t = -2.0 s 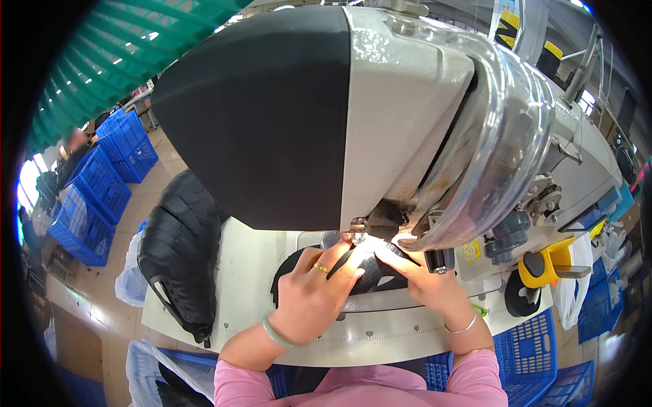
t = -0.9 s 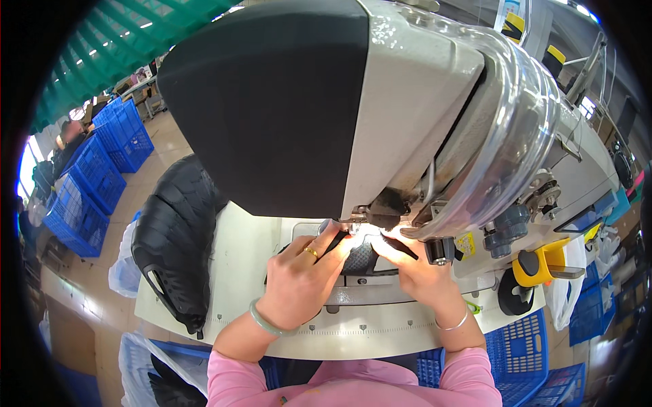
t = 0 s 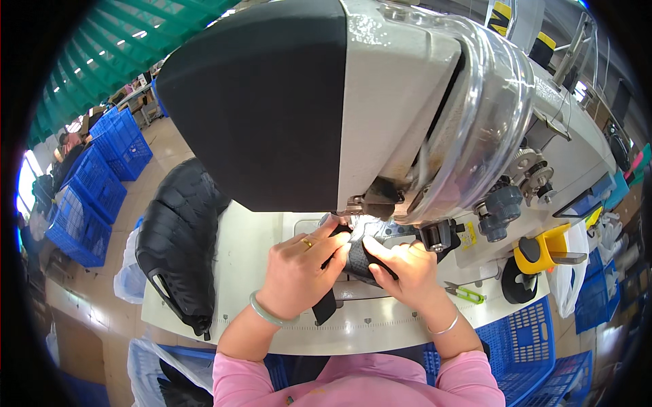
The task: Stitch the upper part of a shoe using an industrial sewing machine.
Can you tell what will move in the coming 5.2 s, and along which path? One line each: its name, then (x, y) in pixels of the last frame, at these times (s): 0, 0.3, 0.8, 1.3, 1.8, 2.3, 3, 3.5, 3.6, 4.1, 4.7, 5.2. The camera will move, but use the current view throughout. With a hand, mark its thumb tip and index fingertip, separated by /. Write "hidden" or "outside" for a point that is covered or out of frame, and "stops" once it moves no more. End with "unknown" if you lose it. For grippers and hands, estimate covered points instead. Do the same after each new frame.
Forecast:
black shoe upper: (365, 265) (366, 263) (375, 256) (381, 256) (372, 264) (374, 236) (376, 233) (377, 232) (376, 231) (374, 231) (373, 238) (376, 246)
curved black toe strip: (328, 293) (330, 291) (343, 280) (363, 278) (365, 239) (371, 274) (371, 263) (373, 262) (372, 262) (369, 255) (369, 260) (367, 260)
left hand: (342, 249)/(342, 238) (341, 248)/(342, 237) (323, 277)/(344, 247) (320, 274)/(349, 250) (335, 252)/(343, 235) (336, 263)/(349, 248) (337, 252)/(345, 238) (337, 256)/(349, 242) (337, 257)/(348, 240) (338, 254)/(347, 238) (338, 261)/(354, 244) (333, 262)/(350, 238)
right hand: (370, 265)/(366, 244) (372, 262)/(368, 245) (383, 252)/(390, 244) (376, 269)/(377, 242) (391, 268)/(366, 258) (379, 277)/(369, 260) (374, 261)/(368, 249) (379, 267)/(366, 247) (379, 266)/(367, 245) (380, 263)/(367, 241) (377, 269)/(363, 248) (373, 271)/(358, 250)

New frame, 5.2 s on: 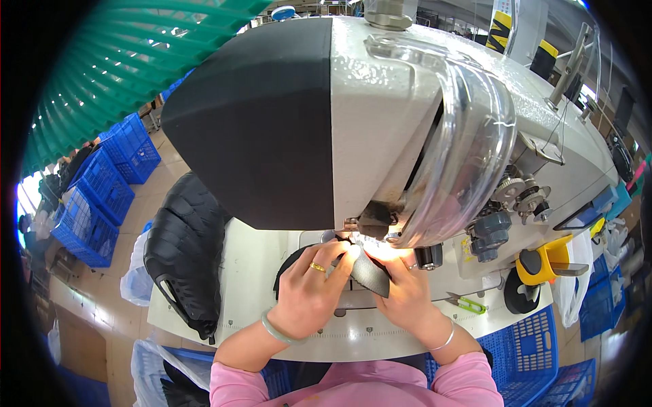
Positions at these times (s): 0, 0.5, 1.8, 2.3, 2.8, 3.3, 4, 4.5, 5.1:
black shoe upper: (377, 258) (368, 277) (368, 267) (380, 266) (378, 265) (380, 263) (380, 262) (382, 261) (381, 269)
curved black toe strip: (368, 272) (371, 256) (356, 261) (366, 273) (366, 269) (365, 269) (362, 266) stops
left hand: (335, 273)/(351, 251) (346, 260)/(351, 245) (341, 257)/(349, 244) (338, 273)/(350, 257) (337, 272)/(350, 254) (336, 269)/(348, 255) (338, 269)/(351, 251) (337, 266)/(348, 252) (344, 255)/(349, 247)
right hand: (374, 282)/(359, 262) (358, 284)/(359, 266) (357, 280)/(359, 263) (373, 289)/(362, 264) (374, 287)/(363, 266) (365, 280)/(360, 263) (364, 287)/(361, 265) stops

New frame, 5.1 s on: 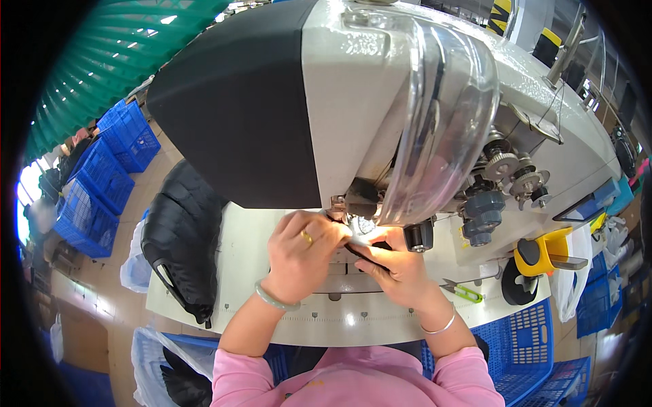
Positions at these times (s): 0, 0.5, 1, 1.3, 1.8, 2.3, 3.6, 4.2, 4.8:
black shoe upper: (375, 252) (370, 242) (371, 243) (370, 243) (368, 241) (375, 242) (387, 245) (391, 244) (395, 244)
curved black toe strip: (357, 244) (352, 249) (352, 246) (352, 234) (352, 243) (354, 239) (349, 240) (349, 231) (349, 230)
left hand: (337, 238)/(342, 230) (330, 250)/(340, 239) (325, 249)/(343, 231) (332, 244)/(337, 230) (328, 248)/(342, 234) (330, 253)/(347, 240) (335, 244)/(342, 235) (334, 237)/(338, 228) (337, 238)/(340, 230)
right hand: (354, 268)/(351, 252) (367, 267)/(361, 254) (364, 263)/(357, 247) (369, 260)/(358, 246) (362, 262)/(357, 250) (363, 264)/(364, 246) (363, 251)/(368, 220) (359, 254)/(366, 222) (355, 251)/(363, 223)

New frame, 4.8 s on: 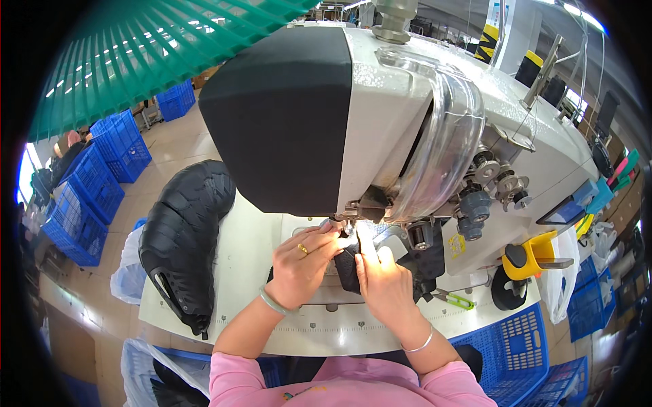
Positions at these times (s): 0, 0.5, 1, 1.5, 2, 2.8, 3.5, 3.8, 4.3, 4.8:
black shoe upper: (391, 253) (381, 252) (366, 253) (343, 240) (329, 229) (237, 180) (343, 322) (345, 324) (333, 320) (174, 282)
left hand: (337, 249)/(340, 241) (335, 245)/(340, 238) (337, 250)/(342, 241) (324, 208)/(326, 203) (320, 210)/(320, 209) (216, 149)/(217, 137) (338, 280)/(339, 295) (337, 297)/(348, 295) (308, 308)/(315, 292) (131, 253)/(130, 248)
right hand: (353, 261)/(360, 235) (361, 251)/(379, 232) (366, 243)/(374, 241) (369, 247)/(371, 217) (377, 250)/(365, 228) (397, 241)/(389, 221) (356, 287)/(344, 297) (362, 283)/(352, 300) (344, 284)/(330, 276) (345, 343)/(327, 333)

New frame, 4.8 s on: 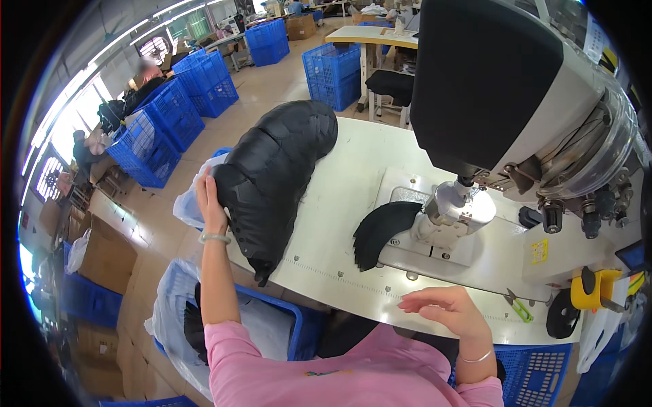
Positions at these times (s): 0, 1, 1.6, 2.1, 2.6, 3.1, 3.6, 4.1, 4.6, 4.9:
black shoe upper: (250, 212) (267, 211) stops
black shoe upper: hidden hidden (589, 339) (453, 310) (453, 251) (457, 241) (454, 244) (453, 251) (457, 251) (462, 249)
curved black toe strip: hidden hidden (399, 219) (404, 217) (393, 216) (401, 238) (401, 259) (399, 275) stops
left hand: (211, 174)/(210, 170) (279, 180)/(271, 158) (393, 227)/(395, 208) (407, 233)/(407, 208) (409, 223)/(409, 196) (438, 242)/(454, 202) (443, 235)/(448, 202) (444, 240)/(447, 213) (446, 247)/(453, 217) (448, 248)/(454, 221)
right hand: (419, 315)/(404, 301) (576, 319)/(578, 319) (573, 348)/(584, 334) (466, 294)/(448, 281) (488, 246)/(479, 233) (489, 254)/(469, 232) (488, 261)/(469, 234) stops

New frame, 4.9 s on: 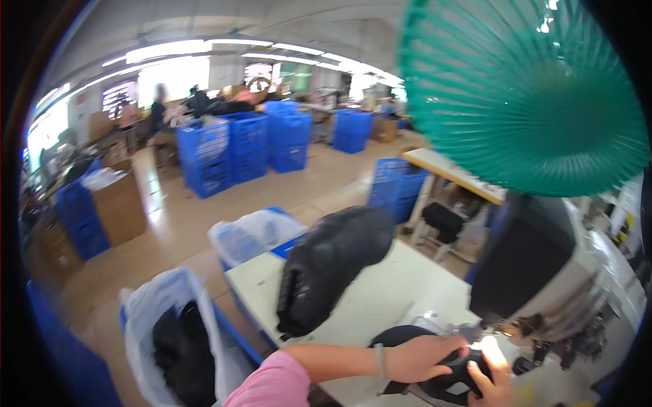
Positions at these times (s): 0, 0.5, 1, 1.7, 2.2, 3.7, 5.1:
curved black toe strip: (399, 385) (400, 385) (398, 382) (428, 402) (220, 406) (450, 355) (461, 353)
left hand: (448, 372)/(462, 352) (447, 373)/(462, 349) (449, 366)/(461, 349) outside outside (434, 366)/(457, 351) (443, 357)/(459, 348)

